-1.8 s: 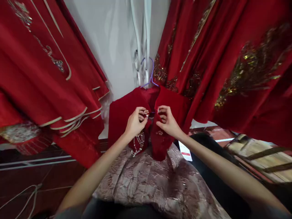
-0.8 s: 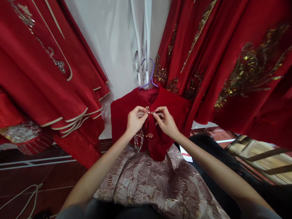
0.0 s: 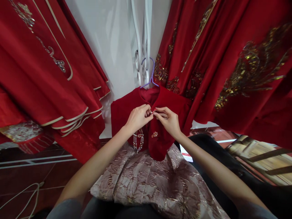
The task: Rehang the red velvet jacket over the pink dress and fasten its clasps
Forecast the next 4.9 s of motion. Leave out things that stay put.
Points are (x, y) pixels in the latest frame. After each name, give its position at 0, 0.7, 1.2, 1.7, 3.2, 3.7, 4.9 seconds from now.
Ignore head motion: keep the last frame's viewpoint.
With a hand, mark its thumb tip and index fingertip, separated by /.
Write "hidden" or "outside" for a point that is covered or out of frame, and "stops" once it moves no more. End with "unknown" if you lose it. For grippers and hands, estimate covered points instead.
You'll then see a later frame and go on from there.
left hand: (152, 116)/(151, 115) (152, 114)/(153, 116) (148, 116)/(152, 116) (142, 114)/(150, 117) (140, 125)/(138, 122) (137, 126)/(136, 124) (150, 147)/(141, 133)
right hand: (156, 114)/(156, 110) (155, 114)/(155, 109) (166, 126)/(164, 110) (159, 134)/(160, 122) (143, 124)/(138, 118) (145, 124)/(139, 120) (163, 132)/(165, 133)

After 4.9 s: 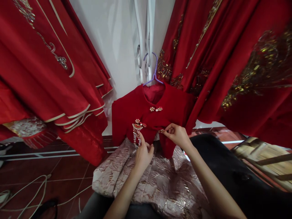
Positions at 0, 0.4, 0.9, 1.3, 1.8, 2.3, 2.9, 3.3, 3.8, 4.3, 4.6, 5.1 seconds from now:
left hand: (151, 146)/(143, 132) (144, 144)/(126, 135) (142, 138)/(129, 127) (141, 140)/(131, 129) (139, 141)/(136, 139) (141, 138)/(141, 138) (142, 142)/(142, 139) (143, 143)/(142, 139) (144, 141)/(143, 139) (144, 140)/(142, 141) (135, 128)/(136, 125) (138, 125)/(138, 124)
right hand: (165, 131)/(166, 132) (165, 131)/(167, 132) (163, 134)/(166, 133) (161, 135)/(165, 132) (149, 142)/(144, 139) (145, 139)/(142, 138) (146, 140)/(145, 139) (148, 139)/(147, 136) (147, 139)/(147, 137) (146, 139)/(146, 138) (154, 147)/(153, 145) (157, 147)/(155, 146)

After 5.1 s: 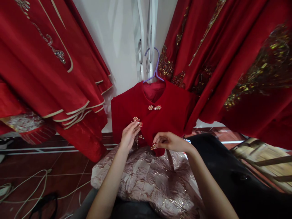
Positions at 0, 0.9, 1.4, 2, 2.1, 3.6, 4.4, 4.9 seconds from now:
red velvet jacket: (152, 117) (153, 117) (153, 117) (157, 110) (156, 102) (113, 117) (121, 121) (116, 122)
pink brocade dress: (149, 175) (149, 175) (149, 175) (149, 175) (149, 175) (149, 175) (151, 161) (152, 161)
left hand: (137, 123)/(137, 122) (154, 110)/(154, 107) (152, 107)/(157, 105) (123, 98)/(125, 97) (117, 89)/(118, 90) (102, 97)/(102, 96) (128, 96)/(129, 96) (112, 95)/(111, 95)
right hand: (156, 146)/(154, 144) (170, 150)/(168, 149) (167, 140)/(165, 138) (158, 98)/(168, 89) (168, 94)/(179, 90) (178, 97)/(181, 100) (192, 99)/(191, 100) (207, 104)/(206, 104)

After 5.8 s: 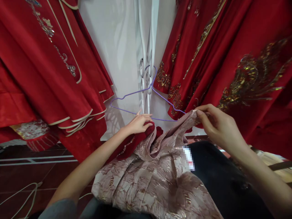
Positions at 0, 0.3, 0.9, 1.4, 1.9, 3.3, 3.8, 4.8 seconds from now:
red velvet jacket: (130, 143) (130, 142) (127, 145) (142, 147) (121, 133) (118, 135) (121, 134) (129, 131)
pink brocade dress: (155, 172) (155, 172) (155, 171) (159, 170) (156, 164) (158, 163) (160, 163) (162, 162)
purple hanger: (151, 89) (151, 89) (151, 89) (154, 88) (158, 88) (157, 88) (158, 88) (160, 87)
left hand: (151, 124)/(153, 125) (144, 126)/(144, 126) (145, 128)/(146, 128) (163, 128)/(165, 129) (123, 114)/(123, 114) (125, 116)/(125, 115) (124, 117)/(124, 117) (140, 112)/(139, 113)
right hand: (197, 113)/(194, 114) (205, 110)/(202, 110) (201, 109)/(198, 109) (177, 96)/(175, 96) (183, 96)/(181, 98) (181, 99)/(180, 99) (182, 97)/(182, 99) (183, 96)/(183, 98)

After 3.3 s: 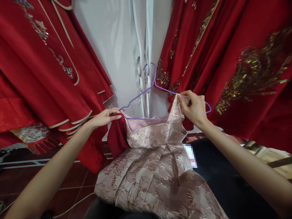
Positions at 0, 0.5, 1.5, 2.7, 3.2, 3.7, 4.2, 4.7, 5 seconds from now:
red velvet jacket: (118, 135) (120, 135) (128, 131) (129, 98) (131, 98) (145, 108) (153, 107) (157, 107) (161, 109)
left hand: (123, 116)/(124, 115) (123, 117)/(123, 117) (139, 111)/(138, 113) (130, 75)/(130, 74) (124, 77)/(127, 77) (118, 96)/(120, 96) (122, 97)/(124, 96) (115, 103)/(120, 99) (120, 108)/(118, 105)
right hand: (180, 96)/(179, 97) (181, 95)/(181, 96) (181, 93)/(182, 95) (168, 99)/(177, 101) (152, 110)/(152, 108) (159, 98)/(158, 90) (198, 94)/(194, 91) (221, 103)/(209, 94) (224, 111)/(216, 105)

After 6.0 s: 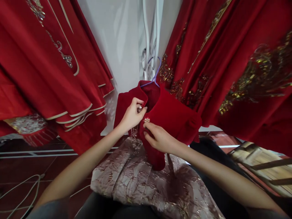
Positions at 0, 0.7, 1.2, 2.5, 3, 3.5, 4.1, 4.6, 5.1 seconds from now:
left hand: (146, 109)/(142, 105) (153, 118)/(149, 113) (156, 115)/(156, 112) (152, 116)/(153, 113) (154, 117)/(154, 112) (157, 117)/(155, 114) (155, 117)/(156, 115) (157, 118)/(159, 116) (150, 119)/(149, 116)
right hand: (146, 134)/(145, 135) (158, 115)/(158, 112) (162, 110)/(161, 107) (161, 112)/(160, 110) (161, 114)/(160, 111) (161, 114)/(160, 112) (159, 116)/(160, 112) (160, 116)/(160, 111) (159, 129)/(160, 118)

